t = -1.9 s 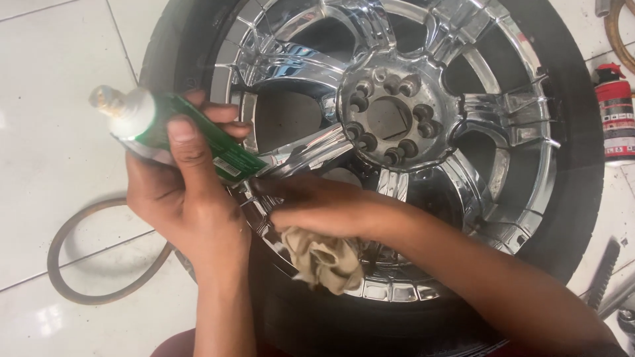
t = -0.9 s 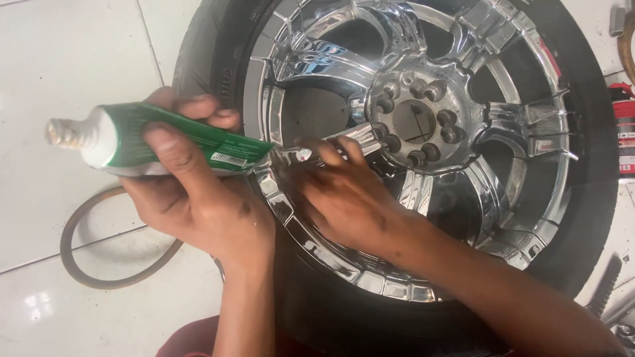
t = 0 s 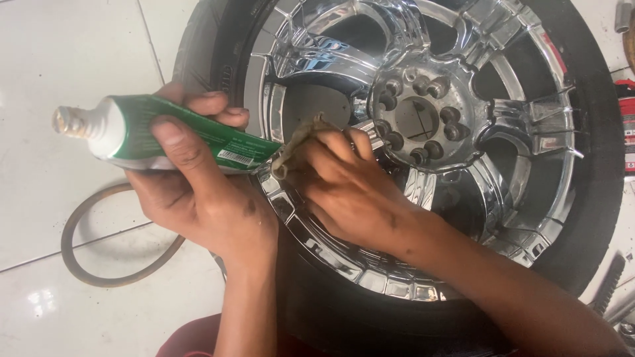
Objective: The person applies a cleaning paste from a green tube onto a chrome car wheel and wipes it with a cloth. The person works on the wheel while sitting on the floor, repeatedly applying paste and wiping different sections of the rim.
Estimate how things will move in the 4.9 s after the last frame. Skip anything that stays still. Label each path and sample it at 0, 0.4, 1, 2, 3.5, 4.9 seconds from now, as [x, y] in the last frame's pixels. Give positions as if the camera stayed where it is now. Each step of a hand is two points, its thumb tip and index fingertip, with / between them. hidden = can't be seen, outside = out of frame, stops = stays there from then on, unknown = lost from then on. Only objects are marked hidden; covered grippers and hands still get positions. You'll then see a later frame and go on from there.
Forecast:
green paste tube: [169, 135] [171, 134] [170, 132] [180, 129] [151, 134] [168, 133]
beige wiping cloth: [298, 147] [288, 162] [289, 161] [285, 163] [278, 175] [289, 168]
left hand: [170, 133]/[178, 107] [172, 130]/[181, 104] [173, 132]/[181, 104] [191, 141]/[188, 108] [167, 148]/[160, 109] [169, 145]/[167, 109]
right hand: [306, 203]/[288, 178] [311, 181]/[296, 153] [309, 203]/[278, 170] [309, 191]/[282, 172] [279, 222]/[275, 160] [306, 202]/[280, 184]

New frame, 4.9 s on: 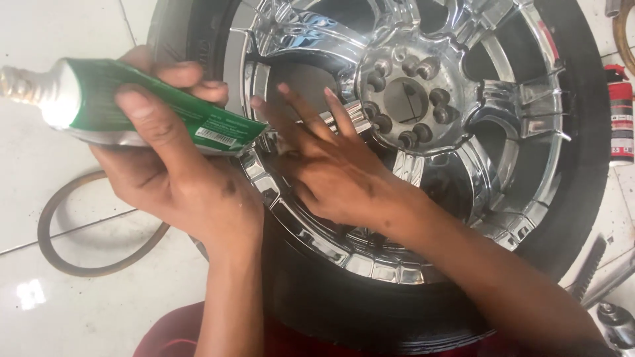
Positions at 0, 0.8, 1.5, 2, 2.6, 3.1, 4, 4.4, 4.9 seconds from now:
green paste tube: [139, 105] [126, 116] [149, 109] [145, 108] [149, 107] [151, 106] [156, 109] stops
beige wiping cloth: [278, 151] [326, 147] [282, 149] [278, 149] hidden hidden [333, 166] [317, 157] [329, 148]
left hand: [139, 117]/[139, 80] [126, 111]/[135, 85] [154, 118]/[161, 80] [157, 118]/[159, 81] [158, 118]/[164, 76] [160, 113]/[166, 74] [162, 106]/[171, 76] [163, 108]/[170, 73] [170, 112]/[175, 76]
right hand: [296, 187]/[269, 168] [324, 161]/[311, 151] [301, 186]/[278, 170] [297, 188]/[272, 171] [280, 179]/[270, 148] [282, 181]/[271, 153] [335, 155]/[320, 152] [320, 174]/[301, 157] [352, 173]/[329, 160]

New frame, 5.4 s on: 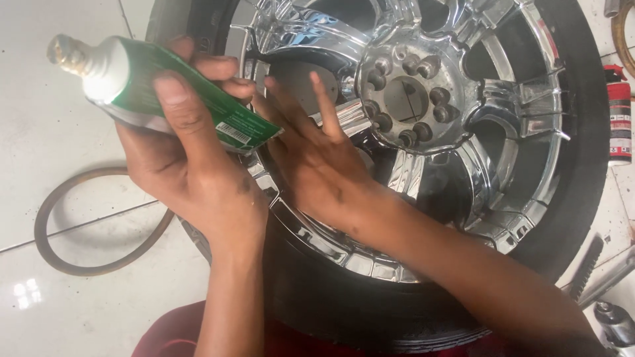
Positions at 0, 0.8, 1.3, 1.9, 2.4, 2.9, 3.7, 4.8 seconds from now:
green paste tube: [167, 94] [177, 99] [177, 100] [175, 104] [187, 102] [183, 112] [170, 105] [176, 112]
beige wiping cloth: hidden hidden hidden hidden [273, 159] [275, 140] hidden [364, 161]
left hand: [178, 101]/[185, 67] [188, 113]/[193, 71] [186, 102]/[188, 72] [195, 109]/[193, 74] [200, 111]/[195, 76] [192, 121]/[188, 82] [183, 117]/[181, 80] [181, 111]/[184, 82]
right hand: [288, 168]/[256, 127] [277, 162]/[256, 123] [297, 182]/[264, 148] [281, 179]/[267, 152] [282, 171]/[272, 151] [285, 174]/[276, 152] [301, 198]/[264, 163] [398, 141]/[383, 130]

